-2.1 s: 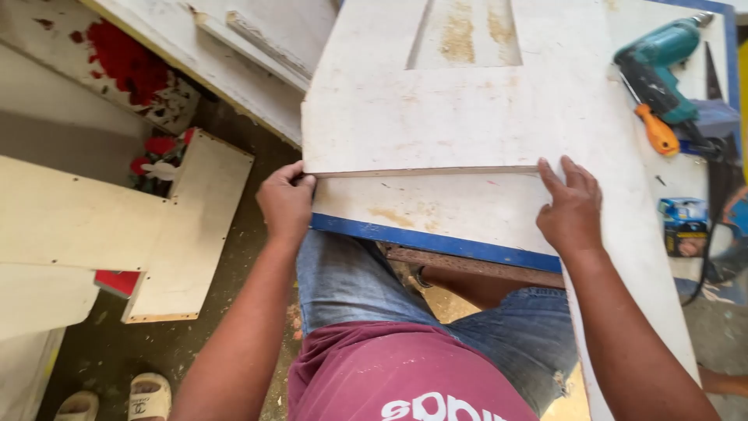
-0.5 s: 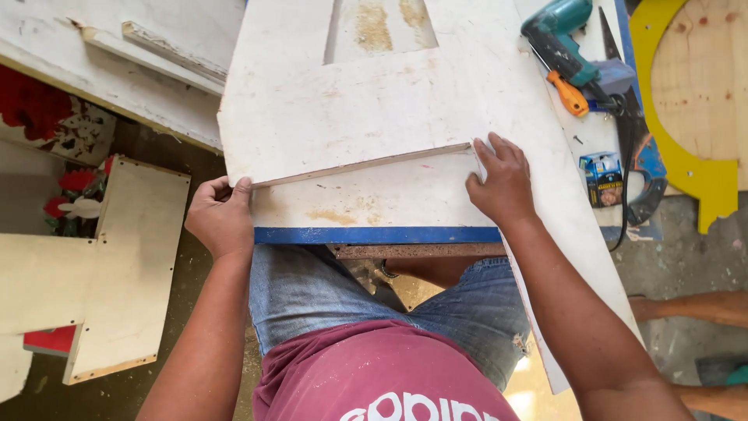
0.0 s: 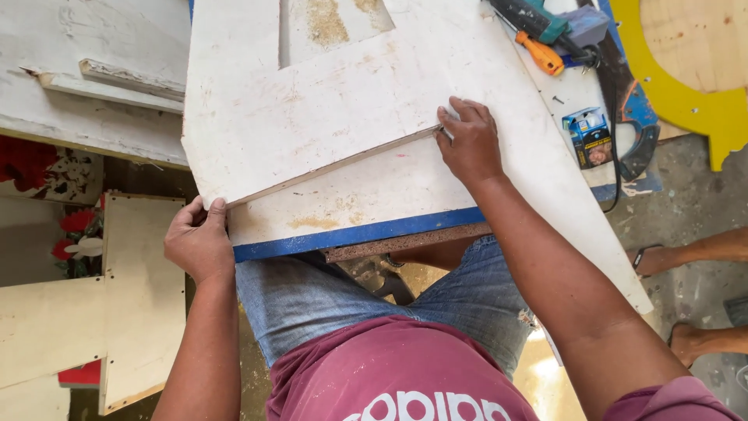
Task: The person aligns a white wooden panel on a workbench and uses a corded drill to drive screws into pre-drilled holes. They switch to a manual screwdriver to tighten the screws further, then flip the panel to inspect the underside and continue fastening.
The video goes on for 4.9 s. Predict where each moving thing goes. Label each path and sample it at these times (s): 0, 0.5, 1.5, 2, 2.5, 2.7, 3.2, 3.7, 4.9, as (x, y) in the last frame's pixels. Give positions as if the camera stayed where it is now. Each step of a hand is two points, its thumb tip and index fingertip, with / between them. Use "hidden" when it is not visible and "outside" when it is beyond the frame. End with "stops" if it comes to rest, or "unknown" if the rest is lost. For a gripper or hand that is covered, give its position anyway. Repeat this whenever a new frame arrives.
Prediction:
left hand: (218, 200)/(199, 197) (219, 199)/(200, 198) (221, 200)/(202, 198) (220, 201)/(201, 199) (220, 201)/(200, 199) (220, 201)/(201, 199) (220, 200)/(202, 198) (220, 200)/(204, 197) (232, 159)/(216, 123)
right hand: (440, 133)/(440, 112) (438, 132)/(439, 113) (457, 139)/(442, 112) (456, 140)/(442, 112) (455, 141)/(443, 115) (455, 140)/(442, 114) (455, 140)/(441, 114) (364, 119)/(362, 91) (306, 136)/(310, 97)

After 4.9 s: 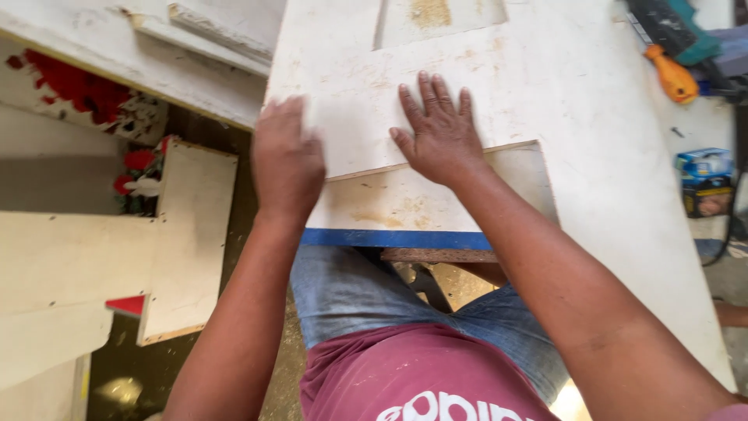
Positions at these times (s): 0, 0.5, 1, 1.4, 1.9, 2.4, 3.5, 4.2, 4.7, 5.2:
teal corded drill: (669, 23) (669, 23) (669, 23) outside (711, 31) outside (680, 106) (650, 77) (637, 84) (631, 88)
left hand: (313, 139)/(304, 99) (416, 168)/(410, 102) (506, 164)/(507, 70) (504, 146)/(520, 85) (512, 145)/(525, 98) (515, 141)/(520, 90) (514, 146)/(522, 92) (508, 155)/(519, 87) stops
right hand: (391, 126)/(401, 84) (448, 121)/(450, 84) (488, 114)/(493, 77) (619, 24)/outside outside outside (712, 138)/(709, 89) (687, 110)/(662, 67) (676, 112)/(649, 60) (669, 115)/(643, 59)

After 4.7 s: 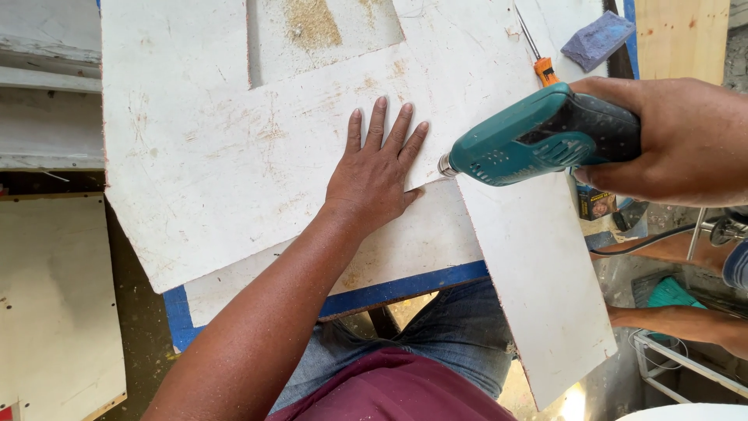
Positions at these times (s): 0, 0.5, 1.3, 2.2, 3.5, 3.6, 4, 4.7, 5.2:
teal corded drill: (543, 138) (534, 144) outside (581, 29) (546, 59) stops
small black screw: (576, 139) (576, 139) (576, 139) hidden hidden hidden (444, 167) hidden hidden
right hand: (580, 172)/(550, 109) (575, 174)/(545, 108) (644, 40)/outside (477, 92)/(511, 37) (616, 116)/(628, 95) (574, 129)/(576, 105) (449, 160)/(443, 152) (437, 160)/(445, 158) (443, 162)/(443, 155)

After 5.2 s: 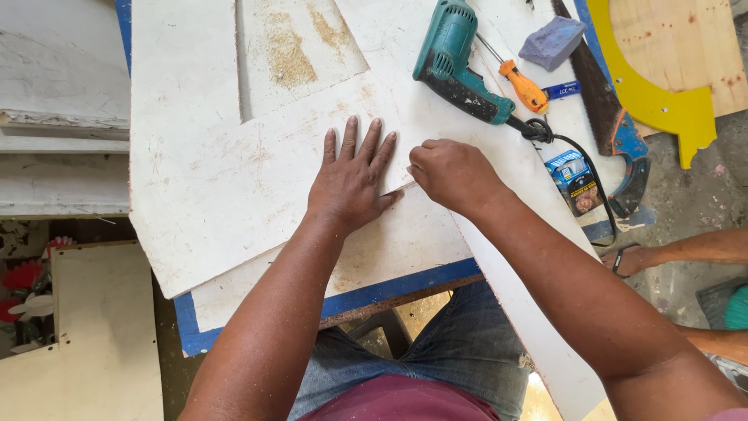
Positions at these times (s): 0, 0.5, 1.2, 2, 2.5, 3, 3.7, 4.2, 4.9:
orange-handled screwdriver: (514, 76) (511, 69) (658, 85) (465, 108) (476, 117) (427, 109) (460, 128) (446, 128) (457, 105)
left hand: (400, 196)/(395, 137) (403, 192)/(395, 133) (400, 192)/(413, 162) stops
right hand: (412, 168)/(413, 162) (522, 82)/(534, 69) (744, 45)/(710, 44) (512, 37)/(493, 48) (520, 87)/(473, 102) (428, 43)/(420, 48) (461, 65)/(452, 101) (443, 50)/(448, 102) (470, 17)/(467, 34)

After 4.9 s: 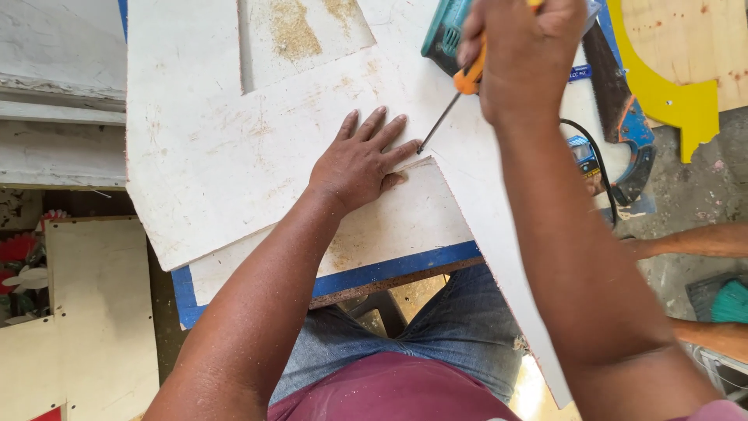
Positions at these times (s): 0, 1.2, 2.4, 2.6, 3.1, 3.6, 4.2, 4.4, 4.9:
orange-handled screwdriver: (469, 80) (464, 86) (468, 85) (455, 92) (451, 89) (460, 98) (476, 92) (454, 92) (451, 90)
right hand: outside/(483, 3) (472, 65)/(480, 60) (475, 70)/(460, 35) (448, 67)/(456, 60) (463, 75)/(442, 56) (515, 92)/(470, 85) (461, 71)/(509, 85) (472, 90)/(452, 61) (491, 87)/(459, 64)

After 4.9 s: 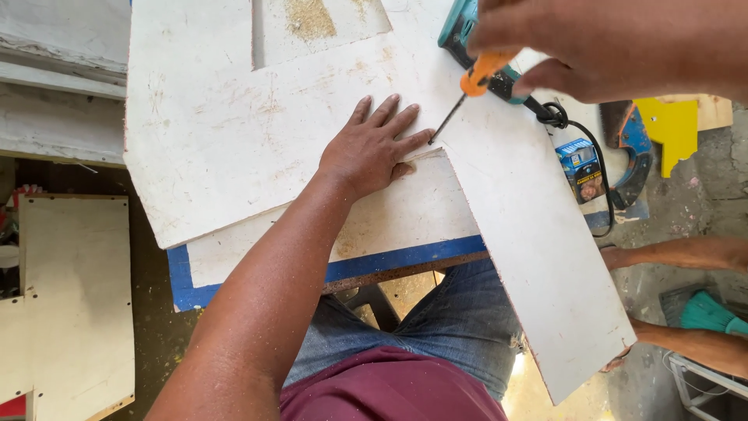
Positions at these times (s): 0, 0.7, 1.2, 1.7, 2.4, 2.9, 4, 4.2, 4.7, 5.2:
orange-handled screwdriver: (477, 80) (498, 83) (489, 85) (486, 92) (488, 84) (497, 103) (498, 98) (498, 97) (495, 92) (492, 89)
small black screw: (430, 141) (434, 142) (435, 140) (435, 142) stops
right hand: (519, 79)/(488, 53) (522, 51)/(512, 24) (491, 55)/(537, 60) (483, 78)/(502, 64) (481, 71)/(509, 46) (493, 98)/(525, 79) (508, 88)/(535, 80) (530, 109)/(490, 68) (519, 87)/(493, 55) (499, 60)/(504, 49)

